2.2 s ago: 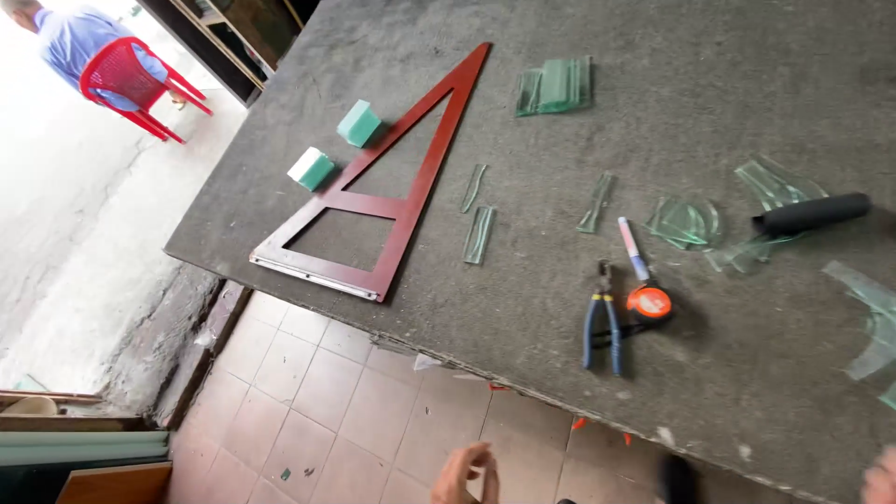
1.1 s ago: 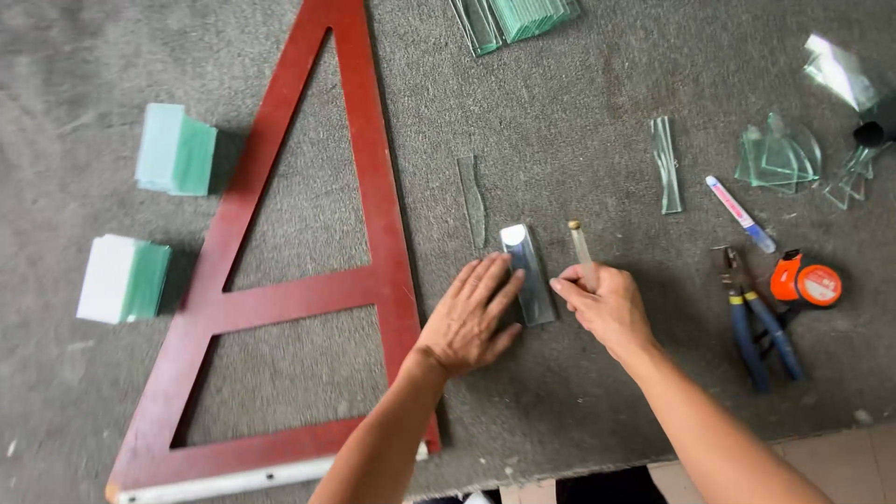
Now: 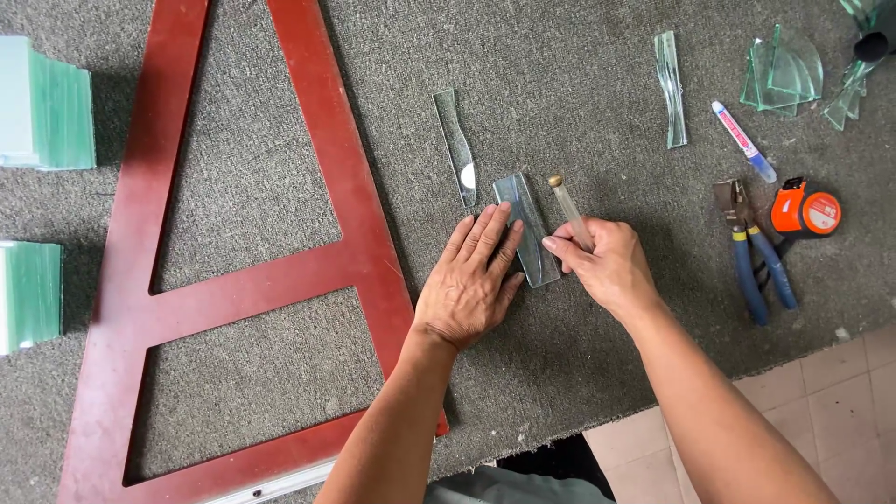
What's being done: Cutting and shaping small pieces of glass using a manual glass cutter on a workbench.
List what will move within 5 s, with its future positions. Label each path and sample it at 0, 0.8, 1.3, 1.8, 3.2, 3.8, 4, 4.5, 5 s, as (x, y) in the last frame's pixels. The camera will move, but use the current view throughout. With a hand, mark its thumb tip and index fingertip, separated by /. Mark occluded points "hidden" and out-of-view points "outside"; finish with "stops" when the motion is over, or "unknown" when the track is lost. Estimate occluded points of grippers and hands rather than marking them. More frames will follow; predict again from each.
glass cutter with brass knob: (574, 221) (659, 173) (624, 193) (597, 201) (594, 214) (593, 227) (595, 231) (599, 245) (601, 254)
right hand: (550, 246)/(552, 250) (621, 168)/(595, 183) (574, 185)/(573, 170) (554, 180)/(559, 183) (554, 183)/(561, 199) (557, 197)/(565, 212) (557, 201)/(565, 216) (557, 217)/(567, 234) (560, 227)/(572, 243)

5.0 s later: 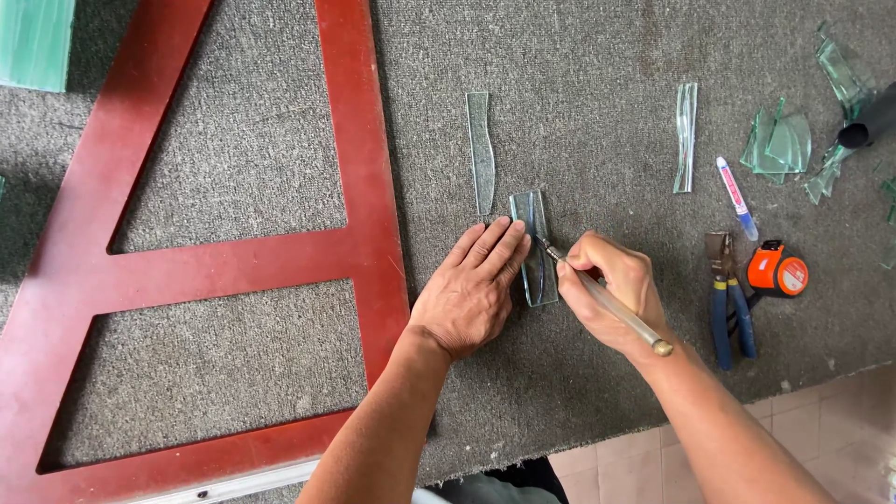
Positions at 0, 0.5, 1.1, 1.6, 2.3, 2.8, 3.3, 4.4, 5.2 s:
glass cutter with brass knob: (605, 297) (620, 316) (629, 348) (631, 390) (590, 274) (895, 387) outside outside outside
small clear glass strip: (535, 248) (535, 248) (535, 248) (535, 248) (501, 232) (570, 279) (623, 305) (627, 313) (634, 314)
left hand: (500, 292)/(527, 236) (502, 287)/(528, 234) (502, 287)/(527, 232) (501, 290)/(529, 234) (497, 279)/(498, 224) (544, 302)/(541, 324) (600, 330)/(592, 353) (603, 347)/(596, 369) (625, 357)/(608, 380)
right hand: (566, 263)/(578, 281) (571, 277)/(581, 298) (571, 302)/(578, 324) (566, 333)/(568, 354) (503, 273)/(513, 261) (586, 326)/(592, 335) (661, 375)/(642, 376) (646, 381)/(629, 378) (638, 372)/(631, 390)

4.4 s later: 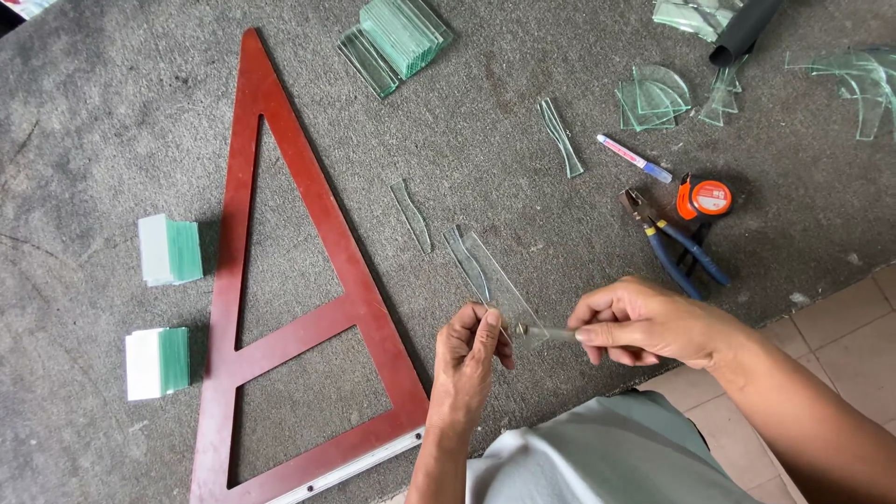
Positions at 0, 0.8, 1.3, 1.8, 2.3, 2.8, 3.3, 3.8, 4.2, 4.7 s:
glass cutter with brass knob: (567, 336) (559, 303) (577, 259) stops
blue-handled pliers: (665, 241) (665, 241) (665, 241) (669, 247) (600, 376) (593, 387) (610, 400) (615, 426) (636, 389) (614, 177)
small clear glass strip: (496, 287) (498, 286) (469, 299) (465, 310) (488, 327) (496, 338) (502, 363) (502, 390) (465, 363) (411, 269)
wavy glass offcut: hidden hidden hidden hidden hidden hidden hidden hidden (544, 329) (555, 137)
left hand: (498, 315)/(506, 333) (505, 317)/(512, 338) (484, 322)/(494, 341) (479, 325)/(484, 338) (496, 350)/(494, 368) (503, 366)/(500, 383) (513, 375)/(512, 426) (514, 404)/(520, 456) (482, 370)/(499, 412) (435, 295)/(441, 304)
right hand: (584, 339)/(576, 340) (547, 329)/(559, 346) (595, 279)/(585, 250) (689, 282)/(687, 280) (646, 386)/(622, 391) (647, 395)/(620, 407) (672, 405)/(662, 414) (674, 433)/(672, 435) (681, 399)/(680, 413) (662, 194)/(659, 202)

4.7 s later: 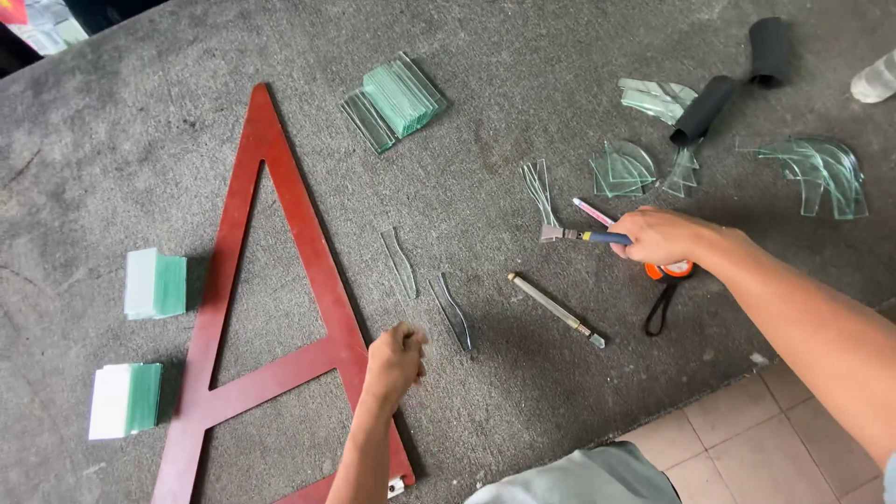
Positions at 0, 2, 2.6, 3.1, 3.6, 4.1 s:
glass cutter with brass knob: (556, 309) (560, 337) (532, 315) (487, 278) (473, 281) (466, 282)
blue-handled pliers: (591, 237) (617, 302) stops
small clear glass strip: (400, 311) (412, 263) stops
small clear glass strip: hidden (368, 165) (458, 303) (478, 311) (471, 315) (468, 316)
left hand: (421, 338)/(427, 347) (373, 189)/(372, 194) (465, 324)/(455, 335) (477, 351)/(469, 314) stops
right hand: (634, 253)/(631, 261) (582, 363)/(588, 354) (550, 340)/(553, 331) (491, 302)/(495, 304) (488, 307)/(490, 308) (487, 308)/(487, 312)

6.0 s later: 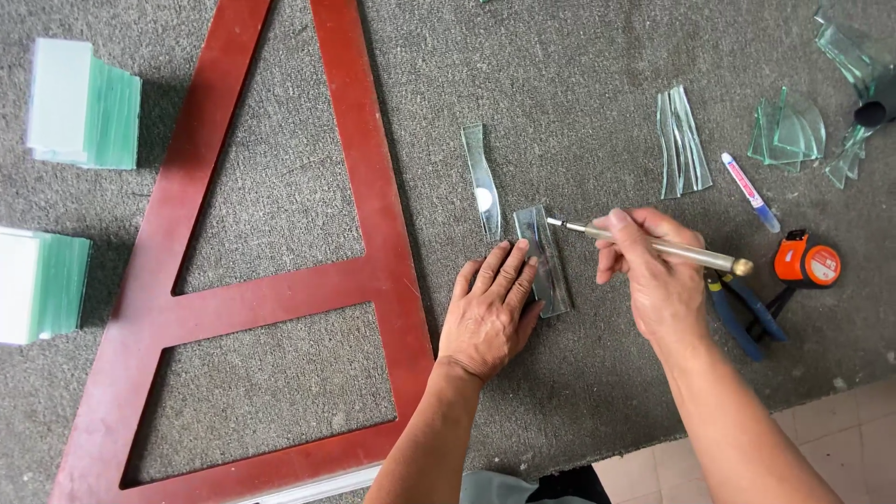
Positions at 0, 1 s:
glass cutter with brass knob: (652, 245) (605, 247)
right hand: (607, 221)/(598, 219) (567, 222)/(572, 224)

